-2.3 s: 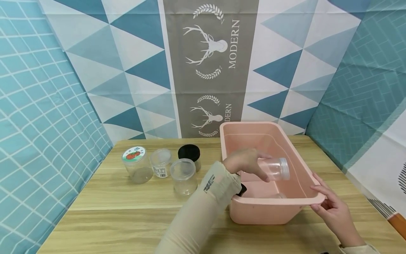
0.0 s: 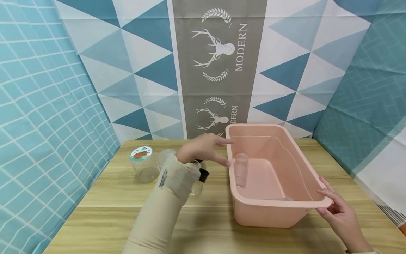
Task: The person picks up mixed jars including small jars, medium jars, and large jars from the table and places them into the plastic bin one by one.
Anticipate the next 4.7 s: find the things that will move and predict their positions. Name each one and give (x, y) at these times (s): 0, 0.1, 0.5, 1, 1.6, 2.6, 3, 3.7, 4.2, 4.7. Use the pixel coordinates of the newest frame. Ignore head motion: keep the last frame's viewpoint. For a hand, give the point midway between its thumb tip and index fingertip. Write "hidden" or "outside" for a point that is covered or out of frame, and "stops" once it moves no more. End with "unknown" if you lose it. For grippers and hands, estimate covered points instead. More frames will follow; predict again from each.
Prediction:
large clear jar with translucent lid: (195, 186) (195, 186) (195, 186) (195, 186) (195, 186) (196, 179) (195, 182) (193, 170) (188, 163) (188, 159)
left hand: (229, 153) (220, 154) (190, 170) (177, 172) (178, 170) (186, 176) (185, 174) (179, 164) (176, 155) (176, 150)

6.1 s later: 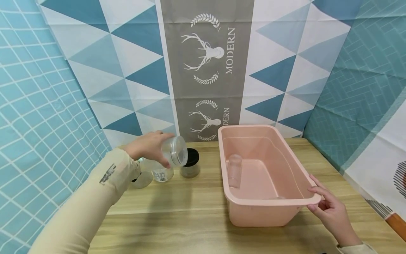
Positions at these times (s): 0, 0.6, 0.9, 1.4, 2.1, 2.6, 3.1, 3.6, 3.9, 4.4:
large clear jar with translucent lid: (166, 154) (178, 147) (189, 138) (200, 132) (223, 134) (251, 143) (262, 155) (268, 167) (269, 172) (258, 179)
left hand: (168, 151) (182, 146) (193, 137) (204, 129) (230, 133) (255, 145) (269, 159) (273, 172) stops

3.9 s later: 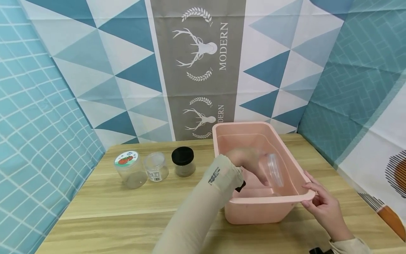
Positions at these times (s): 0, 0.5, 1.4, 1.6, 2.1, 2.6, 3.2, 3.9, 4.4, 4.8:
large clear jar with translucent lid: (263, 170) (252, 178) (251, 168) stops
left hand: (268, 171) (269, 168) (238, 131) (213, 125) (178, 139) (177, 149) (174, 157) (179, 161) (179, 161) (185, 160)

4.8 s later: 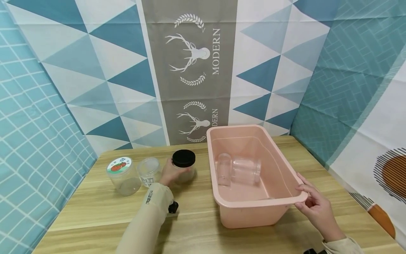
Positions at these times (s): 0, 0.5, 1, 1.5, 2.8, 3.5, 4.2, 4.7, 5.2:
clear jar with black lid: (184, 166) (180, 165) (179, 162) (180, 154) (199, 139) (229, 140) (252, 161) (254, 175) (256, 180)
left hand: (179, 164) (176, 163) (176, 158) (176, 150) (199, 143) (230, 143) (255, 167) (255, 180) (256, 186)

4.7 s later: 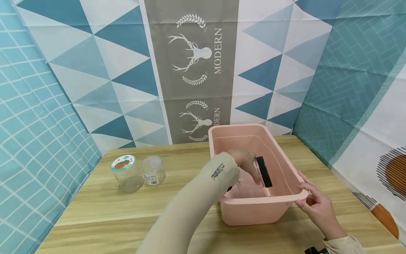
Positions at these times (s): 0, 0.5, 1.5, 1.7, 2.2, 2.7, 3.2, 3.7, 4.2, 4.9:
clear jar with black lid: (254, 173) (256, 178) (233, 186) stops
left hand: (255, 178) (256, 184) (257, 171) (252, 163) (219, 157) (171, 153) (154, 146) (152, 154) (147, 161) (147, 168)

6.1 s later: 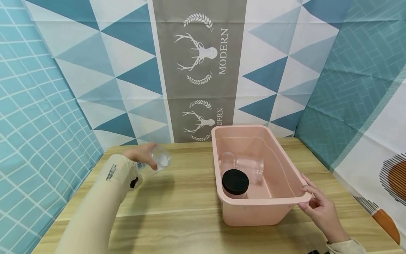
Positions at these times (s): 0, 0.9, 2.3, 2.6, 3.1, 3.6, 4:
clear jar with barcode label: (154, 161) (158, 147) (181, 139) (194, 139) (217, 143) (241, 148) (258, 159)
left hand: (153, 157) (159, 150) (181, 140) (196, 141) (225, 144) (249, 153) (266, 164)

